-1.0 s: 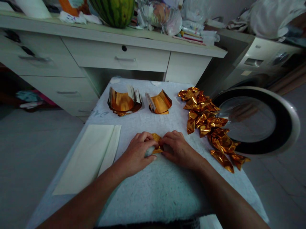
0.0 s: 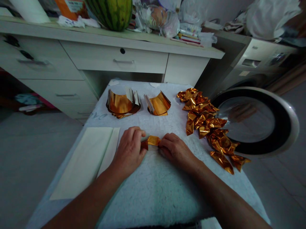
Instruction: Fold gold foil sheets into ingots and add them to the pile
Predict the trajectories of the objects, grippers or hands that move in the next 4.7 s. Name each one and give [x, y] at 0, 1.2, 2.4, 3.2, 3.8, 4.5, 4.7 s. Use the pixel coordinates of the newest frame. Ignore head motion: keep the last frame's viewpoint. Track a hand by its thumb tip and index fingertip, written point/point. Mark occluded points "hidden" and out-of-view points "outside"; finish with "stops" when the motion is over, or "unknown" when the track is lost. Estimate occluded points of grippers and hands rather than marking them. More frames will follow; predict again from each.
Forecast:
left hand: [142, 146]/[146, 138] [147, 146]/[147, 151] [146, 145]/[143, 151] [143, 146]/[145, 145] [145, 148]/[146, 149] stops
right hand: [161, 148]/[159, 150] [162, 146]/[161, 147] [160, 142]/[163, 146] [161, 141]/[163, 142] [152, 145]/[155, 146] [149, 146]/[154, 145] [153, 145]/[154, 144]

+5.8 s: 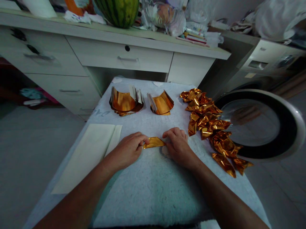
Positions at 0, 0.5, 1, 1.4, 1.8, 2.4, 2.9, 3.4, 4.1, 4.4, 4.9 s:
left hand: [140, 146]/[149, 145] [149, 145]/[147, 146] [140, 145]/[146, 146] [141, 146]/[148, 145] [142, 146]/[150, 143] [149, 143]/[149, 143] [148, 144]/[152, 142] [149, 142]/[153, 142] [145, 141]/[151, 137] [145, 144]/[148, 148] [149, 142]/[150, 141]
right hand: [170, 143]/[163, 137] [156, 143]/[155, 144] [152, 145]/[155, 143] [165, 144]/[160, 136] [167, 144]/[164, 140] [161, 142]/[160, 142] [162, 140]/[160, 140] [163, 139]/[161, 140] [163, 142]/[159, 140] [164, 144]/[162, 146] [171, 142]/[171, 141]

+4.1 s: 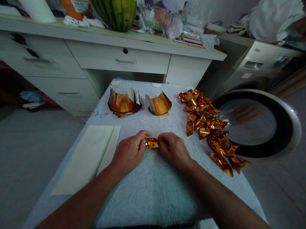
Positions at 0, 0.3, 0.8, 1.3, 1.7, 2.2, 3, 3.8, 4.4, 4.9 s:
gold foil ingot: [152, 142] [153, 144] [157, 144] [158, 144] [158, 145] [158, 146] [157, 147] [160, 146] [159, 150] [159, 141]
left hand: [144, 141]/[149, 137] [143, 144]/[146, 148] [147, 142]/[148, 142] [149, 141]/[148, 143] [148, 142]/[146, 145] [149, 143]/[147, 145] [150, 145]/[148, 147] [150, 151]/[150, 146] [151, 151]/[147, 152] [148, 147]/[152, 150]
right hand: [161, 142]/[157, 140] [161, 144]/[160, 147] [169, 142]/[168, 141] [169, 144]/[168, 144] [169, 146]/[168, 147] [170, 147]/[168, 146] [168, 147]/[168, 145] [171, 146]/[171, 142] [168, 149]/[170, 146] [168, 136]/[166, 133]

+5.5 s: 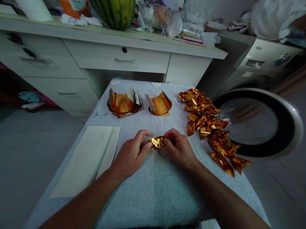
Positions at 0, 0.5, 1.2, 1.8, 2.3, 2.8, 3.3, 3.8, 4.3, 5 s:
gold foil ingot: [156, 142] [155, 143] [156, 144] [155, 143] [165, 132] [216, 111] [216, 114] hidden hidden hidden
left hand: [150, 143]/[151, 138] [147, 141]/[151, 140] [150, 143]/[156, 144] [149, 141]/[153, 141] [151, 140]/[151, 130] [152, 145]/[154, 135] [152, 146]/[156, 139] [152, 147]/[157, 145] [152, 147]/[156, 147] [152, 148]/[157, 148]
right hand: [164, 140]/[164, 141] [163, 142]/[161, 143] [164, 141]/[163, 143] [163, 142]/[160, 140] [176, 133]/[174, 135] [215, 119]/[215, 118] [193, 124]/[190, 122] [169, 132]/[167, 131] [169, 107]/[171, 113] [173, 111]/[171, 113]

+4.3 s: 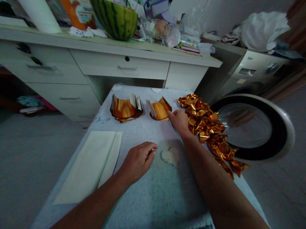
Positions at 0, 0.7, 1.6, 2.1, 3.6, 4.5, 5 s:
gold foil sheet: [161, 109] [162, 111] [169, 117] [168, 131] [157, 143] [160, 141] [159, 149]
left hand: [153, 152]/[158, 151] [154, 152]/[158, 153] [152, 150]/[156, 148] [139, 139]/[143, 130] [147, 145]/[149, 141] [144, 143]/[145, 134] [147, 158]/[154, 142]
right hand: [169, 112]/[171, 117] [173, 116]/[171, 117] [184, 118]/[183, 117] [181, 126]/[183, 126] [170, 135]/[169, 130] [176, 131]/[176, 130] [172, 146]/[169, 146]

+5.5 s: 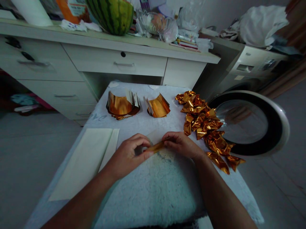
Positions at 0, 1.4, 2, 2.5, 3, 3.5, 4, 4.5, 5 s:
left hand: [151, 152]/[151, 151] [142, 145]/[145, 143] [147, 144]/[149, 144] [147, 143]/[147, 147] [148, 143]/[149, 147] [148, 143]/[148, 147] [148, 142]/[148, 147] [148, 143]/[147, 147] [145, 143]/[147, 140]
right hand: [165, 143]/[163, 145] [158, 138]/[158, 131] [159, 133]/[160, 138] [160, 133]/[161, 137] [159, 134]/[161, 137] [160, 134]/[160, 137] [160, 134]/[160, 137] [159, 134]/[160, 137] [159, 137]/[158, 137]

